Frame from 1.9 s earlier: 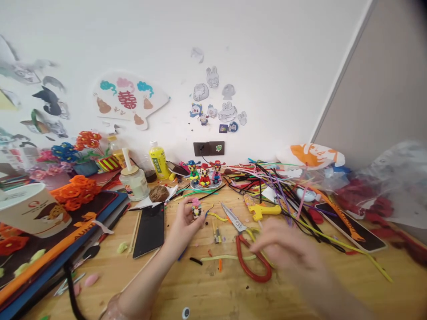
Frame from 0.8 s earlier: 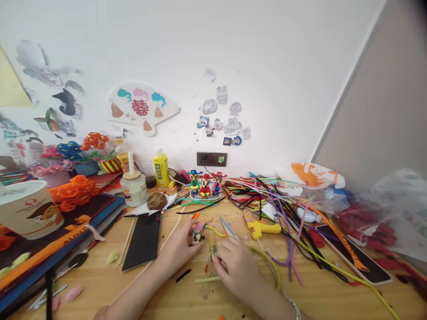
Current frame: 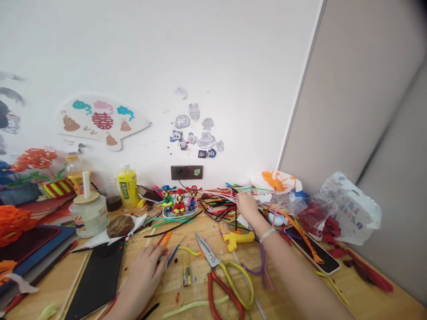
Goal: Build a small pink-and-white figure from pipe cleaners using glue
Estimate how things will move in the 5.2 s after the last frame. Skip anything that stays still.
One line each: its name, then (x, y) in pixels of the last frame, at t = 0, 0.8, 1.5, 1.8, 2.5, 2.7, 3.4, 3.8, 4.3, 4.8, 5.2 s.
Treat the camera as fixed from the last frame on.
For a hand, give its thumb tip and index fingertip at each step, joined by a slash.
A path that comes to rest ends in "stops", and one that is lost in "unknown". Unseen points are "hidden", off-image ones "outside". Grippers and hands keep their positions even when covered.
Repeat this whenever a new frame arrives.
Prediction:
pink pipe cleaner: (223, 192) (212, 183) (209, 197) (213, 241) (148, 255) (145, 263) (220, 233) (192, 240) (195, 256) (192, 260) (190, 258)
left hand: (166, 256)/(169, 254) (178, 245)/(182, 233) (210, 204)/(206, 195) (225, 224)/(225, 213) (196, 252)/(195, 247) (190, 264)/(191, 268) (183, 261)/(183, 270) (153, 239)/(149, 257) (165, 238)/(166, 242) (190, 263)/(189, 253) (184, 260)/(188, 251)
right hand: (237, 200)/(235, 200) (219, 187)/(214, 187) (213, 212)/(205, 208) (214, 223)/(207, 219) (198, 276)/(196, 281) (197, 280)/(199, 286) (258, 211)/(261, 218) (230, 225)/(232, 234) (227, 229)/(225, 227) (187, 289)/(190, 289) (189, 287)/(187, 297)

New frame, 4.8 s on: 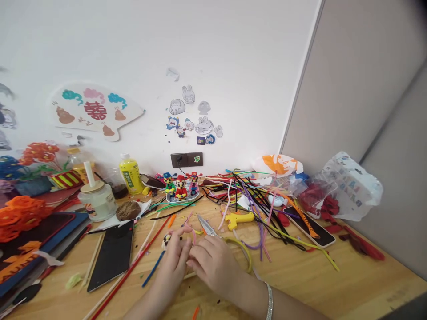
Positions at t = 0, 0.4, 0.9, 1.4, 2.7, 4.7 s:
pink pipe cleaner: (193, 237) (192, 236) (195, 230) (198, 238) (198, 246) (183, 216)
left hand: (191, 240)/(191, 231) (186, 237)/(189, 230) (195, 244)/(201, 238) (200, 239)/(201, 245) (196, 247)/(197, 260) (169, 224)/(171, 237)
right hand: (189, 260)/(192, 260) (191, 259)/(190, 266) (201, 243)/(196, 247) (198, 243)/(198, 240) (200, 246)/(201, 254) unknown

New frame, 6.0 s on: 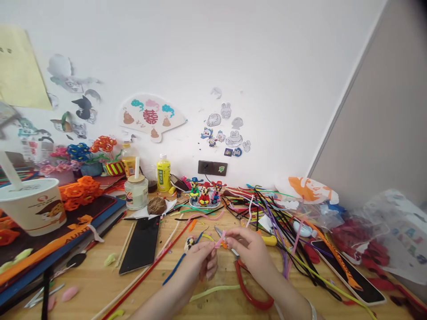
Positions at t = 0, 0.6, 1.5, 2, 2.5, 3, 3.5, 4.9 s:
pink pipe cleaner: (220, 241) (216, 235) (217, 235) (218, 240) (220, 246) (228, 259) (230, 263) (229, 265)
left hand: (218, 241)/(212, 256) (213, 242)/(214, 251) (215, 245)/(218, 254) (211, 239)/(214, 247) (212, 243)/(215, 252) (217, 264)/(220, 276) (220, 264)/(222, 277) (224, 262)/(223, 277)
right hand: (227, 239)/(223, 236) (218, 226)/(218, 234) (219, 226)/(218, 234) (223, 234)/(225, 239) (225, 248)/(228, 250) (232, 264)/(235, 263) (234, 263)/(235, 272) (233, 263)/(234, 273)

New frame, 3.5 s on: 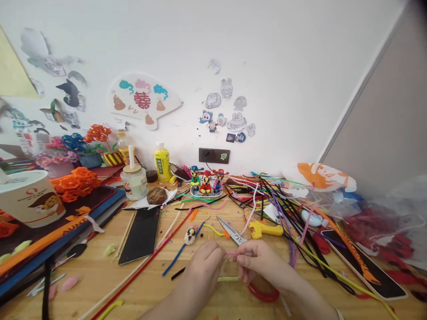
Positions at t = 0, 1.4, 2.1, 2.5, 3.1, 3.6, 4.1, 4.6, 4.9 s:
pink pipe cleaner: (231, 256) (230, 257) (229, 258) (229, 263) (231, 261) (232, 268) (230, 253) (230, 263) (229, 253)
left hand: (221, 257)/(223, 270) (225, 255)/(224, 269) (228, 253)/(227, 266) (222, 260)/(223, 273) (229, 267)/(225, 269) (231, 272)/(229, 276) (224, 249)/(225, 259) (225, 262)/(227, 271) (221, 251)/(223, 262)
right hand: (236, 257)/(236, 265) (235, 255)/(235, 264) (232, 252)/(233, 266) (233, 263)/(233, 273) (229, 254)/(237, 274) (236, 270)/(241, 283) (232, 254)/(230, 257) (237, 264)/(234, 273) (231, 254)/(229, 259)

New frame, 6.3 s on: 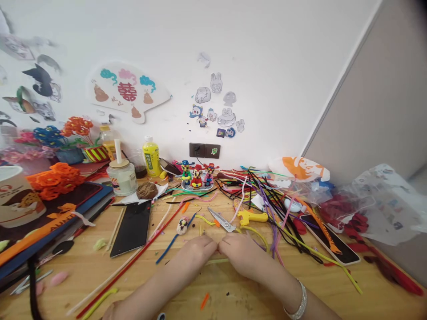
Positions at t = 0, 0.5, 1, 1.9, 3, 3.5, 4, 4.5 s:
pink pipe cleaner: (218, 246) (220, 240) (220, 247) (219, 245) (197, 211) (200, 211) (208, 220) (207, 219)
small clear yellowish lighter: hidden hidden hidden hidden (203, 240) (210, 219) (218, 227) (215, 227)
left hand: (211, 248)/(216, 258) (212, 244)/(214, 247) (216, 250)/(218, 254) (216, 244)/(216, 252) (195, 213)/(196, 219) (197, 215)/(198, 219) (203, 224)/(205, 227) (201, 225)/(203, 226)
right hand: (223, 247)/(221, 255) (220, 241)/(220, 248) (222, 247)/(220, 255) (223, 244)/(223, 250) (207, 237)/(200, 234) (215, 225)/(212, 218) (218, 222)/(223, 235) (216, 225)/(221, 238)

